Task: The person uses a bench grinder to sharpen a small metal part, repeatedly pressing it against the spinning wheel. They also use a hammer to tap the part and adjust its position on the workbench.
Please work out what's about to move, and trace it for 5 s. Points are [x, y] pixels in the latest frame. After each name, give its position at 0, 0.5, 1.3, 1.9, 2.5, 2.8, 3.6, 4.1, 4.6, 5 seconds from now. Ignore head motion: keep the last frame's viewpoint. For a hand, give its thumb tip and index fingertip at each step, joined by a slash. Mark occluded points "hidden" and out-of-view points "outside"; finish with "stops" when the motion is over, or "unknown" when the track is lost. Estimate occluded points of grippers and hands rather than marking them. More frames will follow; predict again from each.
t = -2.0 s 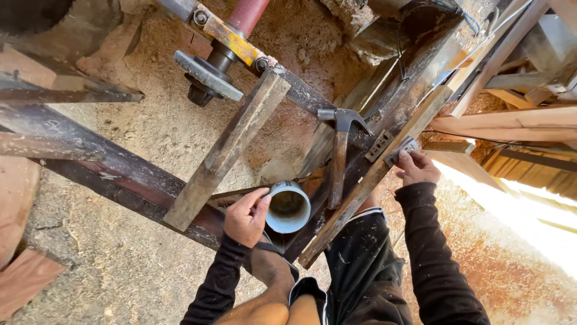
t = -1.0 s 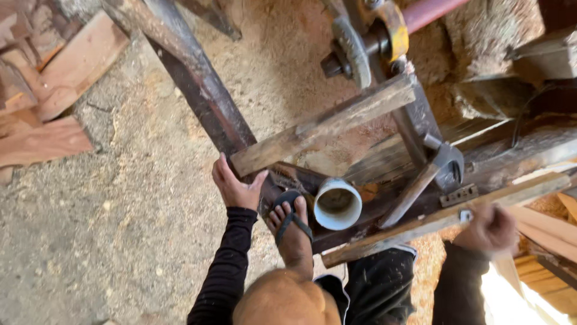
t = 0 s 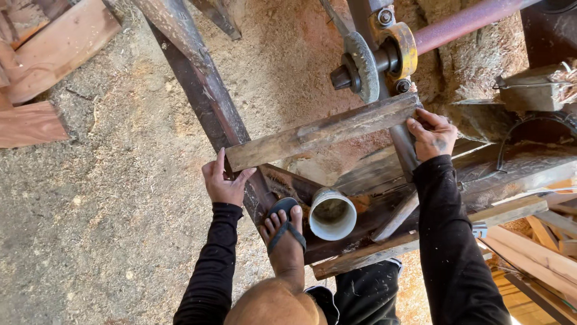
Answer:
wooden guide board with raised strip: [323, 132] [326, 133] [329, 133] [329, 141] [329, 141] [329, 141] [350, 132] [339, 134] [339, 134] [353, 127]
small slotted metal planer blade: [479, 230] [479, 230] [479, 230] [479, 242] [496, 265] [391, 231] [372, 115] [365, 116] [365, 116] [355, 118]
left hand: [256, 170]/[221, 146] [260, 170]/[225, 148] [257, 171]/[218, 151] [305, 188]/[299, 178] [320, 192]/[315, 183] [371, 224]/[383, 205] [368, 112]/[358, 111] [368, 165]/[362, 160] [334, 138]/[319, 126] [359, 118]/[352, 115]
right hand: [407, 118]/[415, 106] [410, 122]/[420, 106] [413, 126]/[432, 110] [458, 242]/[461, 249] [480, 265]/[476, 260] [385, 225]/[379, 218] [378, 132]/[408, 124] [399, 173]/[432, 167] [408, 162]/[425, 158] [396, 126]/[416, 122]

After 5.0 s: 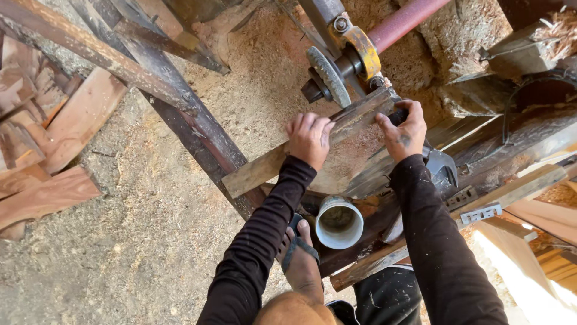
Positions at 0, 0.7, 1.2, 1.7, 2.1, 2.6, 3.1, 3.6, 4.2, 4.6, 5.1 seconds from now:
wooden guide board with raised strip: [332, 129] [310, 141] [310, 142] [311, 142] [312, 142] [313, 143] [334, 130] [322, 138] [333, 132] [308, 150] [308, 150]
small slotted metal planer blade: [332, 119] [296, 123] [298, 122] [300, 123] [300, 124] [311, 126] [344, 112] [343, 114] [345, 113] [393, 192] [430, 245]
left hand: [336, 119]/[329, 117] [290, 127]/[284, 128] [292, 125]/[286, 129] [292, 125]/[287, 128] [292, 126]/[287, 128] [302, 125]/[298, 129] [339, 113]/[332, 112] [341, 135]/[312, 109] [340, 117]/[327, 109] [378, 198]/[376, 195] [407, 213]/[399, 190]
right hand: [379, 116]/[399, 108] [378, 112]/[399, 105] [378, 111]/[398, 105] [378, 113]/[400, 106] [377, 112]/[400, 106] [377, 113]/[399, 107] [377, 112]/[400, 106] [376, 113]/[400, 107] [377, 115]/[399, 106] [379, 203]/[379, 194] [423, 252]/[419, 255]

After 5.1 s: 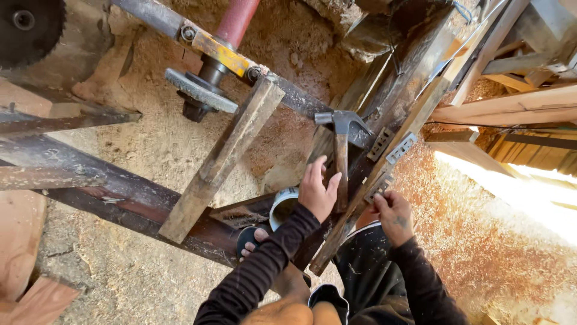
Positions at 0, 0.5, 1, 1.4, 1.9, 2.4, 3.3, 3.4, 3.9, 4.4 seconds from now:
wooden guide board with raised strip: [222, 160] [222, 160] [224, 151] [239, 172] [266, 158] [276, 149] [244, 181] [248, 172] [257, 158] [252, 160]
claw hammer with wooden handle: [342, 154] [332, 158] [202, 208] [203, 218] [237, 172] [259, 148] [291, 136] [285, 143] [177, 247] [173, 268]
small slotted metal planer blade: [379, 188] [369, 179] stops
left hand: [340, 172]/[325, 154] [340, 172]/[329, 155] [228, 217]/[218, 212] [235, 227]/[214, 202] [256, 178]/[243, 158] [274, 160]/[251, 130] [297, 154]/[291, 127] [297, 158]/[278, 128] [210, 239]/[214, 247] [200, 257]/[178, 255]
right hand: [378, 197]/[376, 201] [382, 190]/[377, 199] [252, 121]/[240, 123] [271, 124]/[253, 128] [263, 156]/[259, 149] [266, 152]/[254, 152] [265, 146]/[271, 124] [265, 147]/[264, 128] [275, 133]/[275, 120] [273, 130]/[274, 117]

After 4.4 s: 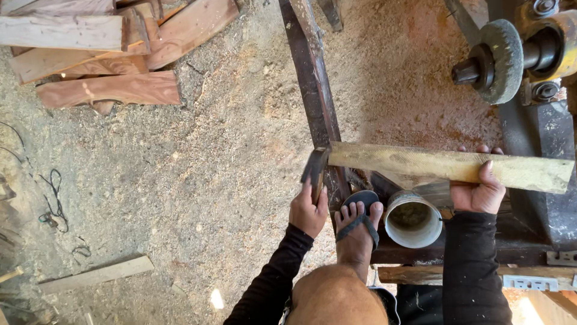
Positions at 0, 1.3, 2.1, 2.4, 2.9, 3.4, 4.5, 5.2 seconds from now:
wooden guide board with raised strip: [451, 167] [442, 171] [432, 151] [435, 149] [440, 143] [438, 142] [431, 132] [429, 133]
claw hammer with wooden handle: [316, 178] [314, 84] [314, 84] [304, 77] [297, 80] [292, 79] [288, 90] [288, 90]
left hand: [324, 188]/[311, 170] [383, 197]/[391, 181] [317, 109]/[293, 96] [312, 108]/[292, 95] [297, 97]/[285, 80] [295, 87]/[275, 66] [334, 159]/[318, 128] [332, 160]/[315, 128]
right hand: [490, 162]/[498, 153] [480, 154]/[473, 155] [478, 150]/[474, 153] [479, 148]/[473, 152] [485, 143]/[480, 149] [486, 142]/[483, 148] [534, 143]/[561, 130] [528, 143]/[555, 130]

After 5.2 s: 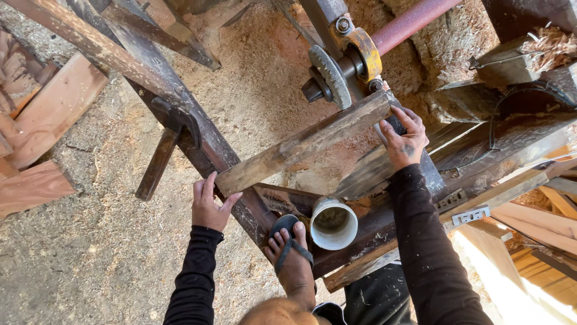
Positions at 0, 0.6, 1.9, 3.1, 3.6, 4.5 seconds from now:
wooden guide board with raised strip: [304, 144] [308, 144] [321, 144] [321, 144] [310, 144] [335, 136]
small slotted metal planer blade: [428, 235] [428, 235] [425, 237] [294, 144] [284, 131] [339, 117]
left hand: [240, 195]/[213, 172] [259, 191]/[250, 191] [333, 166]/[329, 147] [286, 148]/[283, 147] [281, 138]/[275, 140] [336, 118]/[328, 116]
right hand: [379, 124]/[392, 108] [387, 189]/[397, 180] [423, 240]/[423, 243] [370, 133]/[408, 118] [365, 123]/[392, 114] [363, 122]/[391, 115]

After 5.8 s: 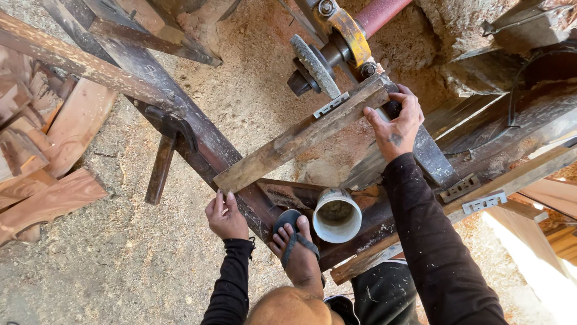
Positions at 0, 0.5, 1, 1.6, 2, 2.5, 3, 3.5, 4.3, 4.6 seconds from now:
wooden guide board with raised strip: [302, 135] [303, 137] [303, 137] [303, 138] [304, 137] [304, 136] [303, 136] [304, 134] [314, 133] [323, 120]
left hand: [230, 193]/[220, 188] [233, 194]/[224, 190] [233, 195]/[226, 192] [260, 103]/[245, 86] [299, 73]/[306, 86] [312, 84]/[298, 79] [300, 76]/[305, 84] [309, 89]/[296, 81] [321, 119]/[310, 110] [322, 116]/[321, 111]

